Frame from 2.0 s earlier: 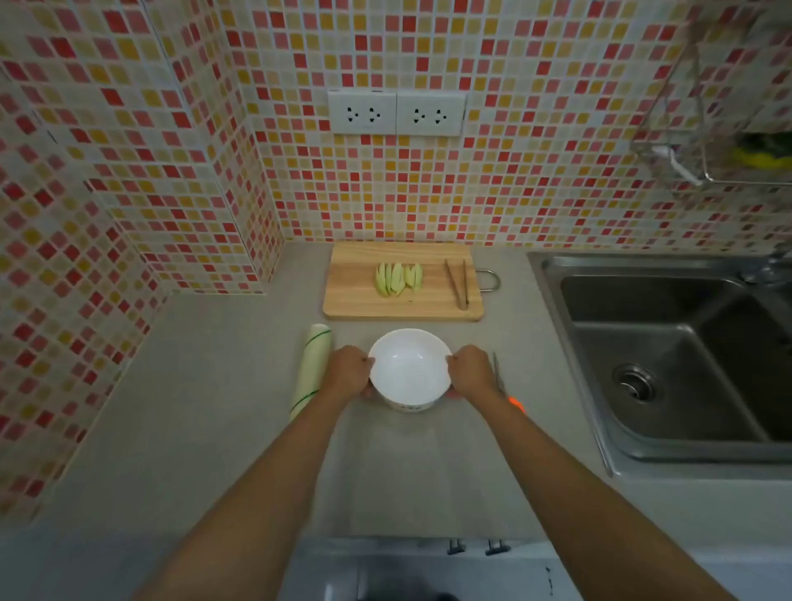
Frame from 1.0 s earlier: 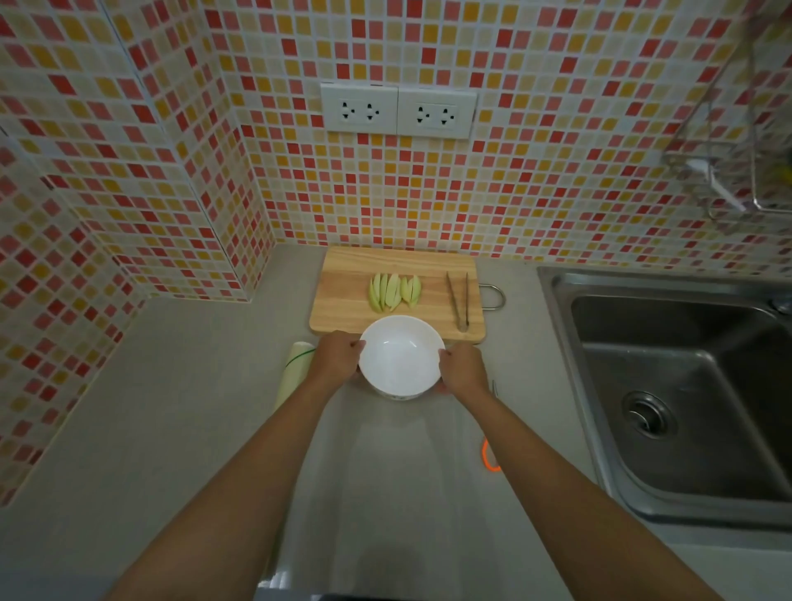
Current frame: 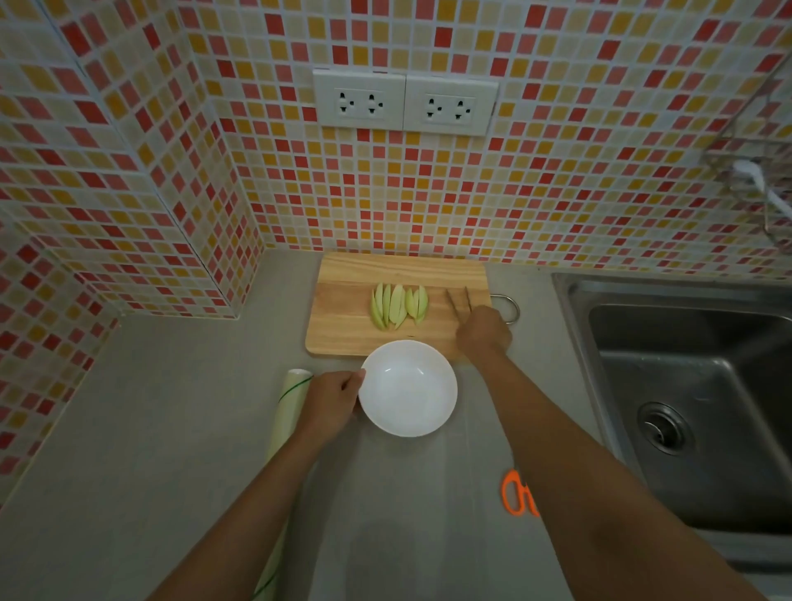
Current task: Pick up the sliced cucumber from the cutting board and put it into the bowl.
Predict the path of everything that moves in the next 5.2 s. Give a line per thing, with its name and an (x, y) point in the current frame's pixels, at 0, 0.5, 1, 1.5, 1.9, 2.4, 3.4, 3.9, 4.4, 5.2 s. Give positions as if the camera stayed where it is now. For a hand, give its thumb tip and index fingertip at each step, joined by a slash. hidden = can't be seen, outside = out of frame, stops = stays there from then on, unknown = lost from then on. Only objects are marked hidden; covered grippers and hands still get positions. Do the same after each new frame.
metal tongs: (462, 310) (435, 316) (435, 317) (427, 399) (424, 320) (422, 317) (418, 329) (408, 313) (420, 323) (399, 310)
cucumber slice: (423, 301) (423, 301) (428, 301) (413, 385) stops
cucumber slice: (412, 302) (412, 302) (412, 302) (412, 302) (412, 302) (415, 305) (393, 396) stops
cucumber slice: (398, 305) (398, 305) (398, 305) (398, 305) (398, 305) (398, 305) (398, 305) (404, 305) (407, 311) (412, 389)
left hand: (359, 368)/(356, 399) (358, 367)/(360, 395) (359, 366)/(360, 397) (359, 366)/(364, 394) (360, 364)/(362, 395) (360, 364)/(362, 394) (361, 363)/(366, 389) (362, 361)/(364, 391) (361, 363)/(367, 385) (361, 360)/(367, 382)
right hand: (471, 329)/(471, 326) (433, 325)/(445, 331) (441, 330)/(444, 335) (432, 416)/(445, 434) (428, 333)/(436, 341) (429, 331)/(430, 330) (424, 347)/(436, 359) (418, 328)/(415, 325) (431, 348)/(444, 366) (403, 323)/(408, 324)

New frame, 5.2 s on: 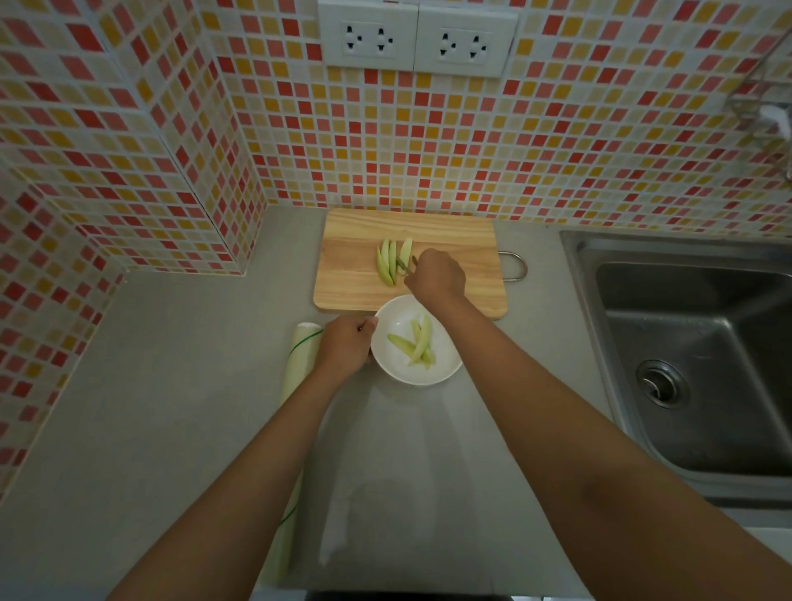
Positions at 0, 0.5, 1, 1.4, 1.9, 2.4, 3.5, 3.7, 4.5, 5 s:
metal tongs: (407, 266) (430, 322) (411, 272) (399, 267) (443, 360) (380, 272) (428, 301) (402, 269) (434, 355) (475, 276)
cucumber slice: (406, 254) (420, 301) (439, 351) (439, 351) hidden hidden hidden hidden hidden hidden
cucumber slice: (392, 259) (392, 259) (392, 259) (392, 256) (426, 338) hidden hidden hidden hidden hidden
cucumber slice: (381, 266) (381, 266) (381, 266) (381, 266) (381, 266) (381, 266) (381, 266) (381, 266) (420, 336) hidden
right hand: (412, 278)/(417, 279) (445, 343)/(451, 358) (414, 283)/(425, 293) (414, 283)/(409, 284) (450, 374)/(466, 394) (394, 283)/(395, 287) (437, 318)/(451, 333) (412, 279)/(418, 286) (446, 371)/(455, 389) (478, 290)/(491, 303)

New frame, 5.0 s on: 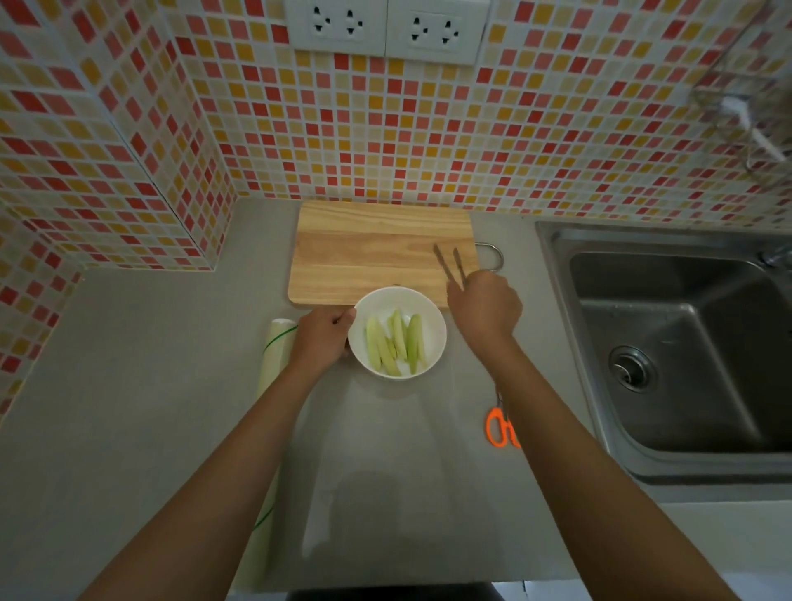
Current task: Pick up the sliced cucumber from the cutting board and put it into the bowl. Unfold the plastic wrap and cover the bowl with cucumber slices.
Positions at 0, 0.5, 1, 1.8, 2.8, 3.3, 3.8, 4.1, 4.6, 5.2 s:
white bowl: (397, 332) (398, 330) (397, 333) (392, 413) (391, 422) stops
roll of plastic wrap: (270, 378) (270, 378) (270, 378) (270, 378) (264, 450) (311, 437) (332, 446) (333, 449) (331, 450) (328, 443)
left hand: (349, 307)/(353, 331) (349, 309)/(354, 333) (346, 315)/(349, 345) (339, 377)/(348, 404) (282, 382)/(265, 400) (328, 363)/(339, 367) (339, 365)/(342, 394) (342, 374)/(354, 379) (338, 373)/(346, 393) (328, 364)/(341, 369)
right hand: (454, 281)/(467, 294) (448, 272)/(462, 273) (451, 281)/(452, 306) (450, 389)/(448, 408) (441, 366)/(436, 369) (381, 280)/(378, 304) (375, 283)/(375, 306) (380, 283)/(378, 304) (369, 295)/(370, 311) (362, 301)/(362, 322)

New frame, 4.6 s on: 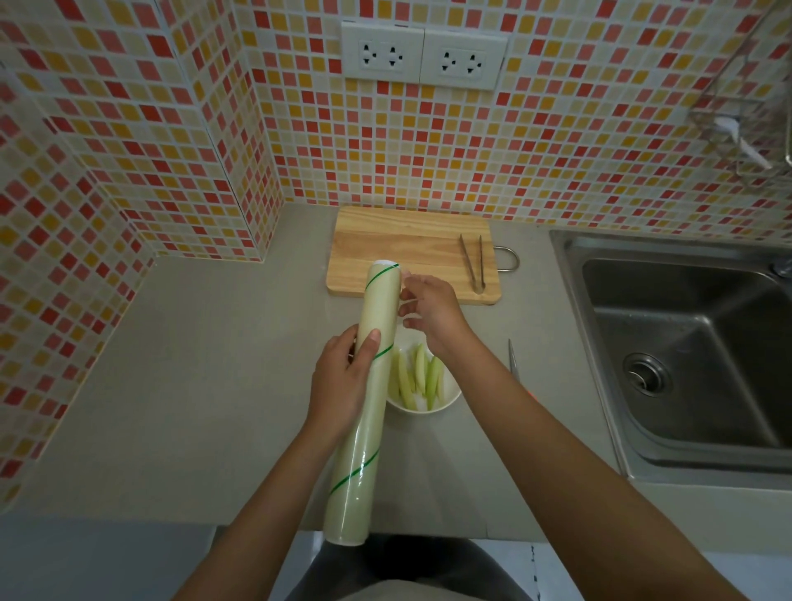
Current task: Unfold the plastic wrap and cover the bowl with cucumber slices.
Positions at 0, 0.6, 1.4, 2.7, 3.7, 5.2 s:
roll of plastic wrap: (365, 399) (362, 394) (362, 378) (365, 390) (363, 394) (359, 392)
left hand: (375, 330)/(380, 350) (366, 324)/(376, 332) (369, 310)/(378, 328) (372, 319)/(375, 331) (368, 321)/(370, 340) (362, 322)/(365, 335)
right hand: (401, 272)/(401, 287) (395, 277)/(394, 296) (404, 260)/(393, 289) (400, 265)/(401, 300) (388, 299)/(392, 310) (387, 284)/(388, 290)

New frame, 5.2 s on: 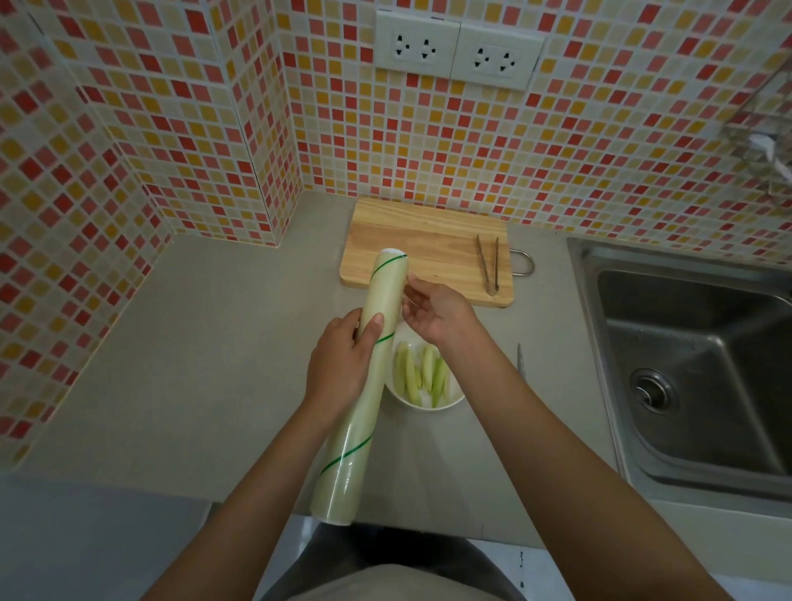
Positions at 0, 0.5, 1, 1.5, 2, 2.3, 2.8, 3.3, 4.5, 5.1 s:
roll of plastic wrap: (364, 384) (362, 388) (364, 390) (361, 388) (356, 388) (355, 388) (360, 386) (373, 384) (375, 381) (371, 369)
left hand: (376, 314)/(378, 328) (375, 316)/(376, 334) (381, 315)/(377, 339) (378, 311)/(381, 337) (376, 310)/(382, 333) (370, 307)/(377, 340) (374, 305)/(369, 340) (380, 305)/(382, 337) (382, 304)/(382, 333) (383, 300)/(369, 304)
right hand: (403, 278)/(404, 284) (400, 279)/(401, 292) (426, 298)/(420, 288) (434, 305)/(410, 303) (405, 311)/(404, 302) (404, 307)/(405, 301) (410, 306)/(412, 301) (404, 285)/(402, 314) (415, 304)/(407, 315) (419, 293)/(413, 308)

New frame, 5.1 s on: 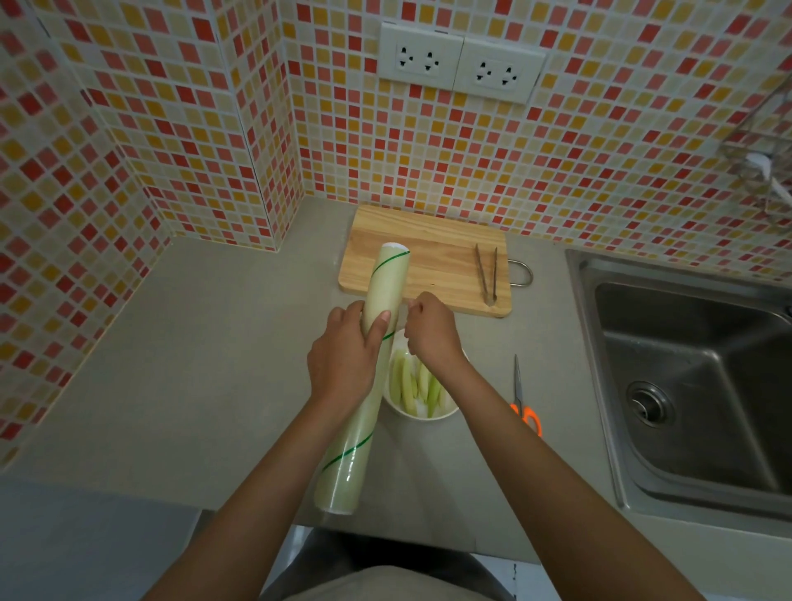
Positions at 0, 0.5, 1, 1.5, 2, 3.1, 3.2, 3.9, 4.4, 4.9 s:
left hand: (380, 309)/(367, 312) (377, 309)/(370, 318) (375, 308)/(371, 319) (374, 307)/(372, 320) (376, 308)/(376, 326) stops
right hand: (417, 302)/(410, 317) (412, 311)/(402, 322) (413, 316)/(402, 330) (407, 321)/(400, 335) (412, 321)/(408, 338) (403, 339)/(401, 322) (403, 339)/(401, 323) (411, 336)/(402, 330) (404, 341)/(399, 329) (404, 325)/(400, 324)

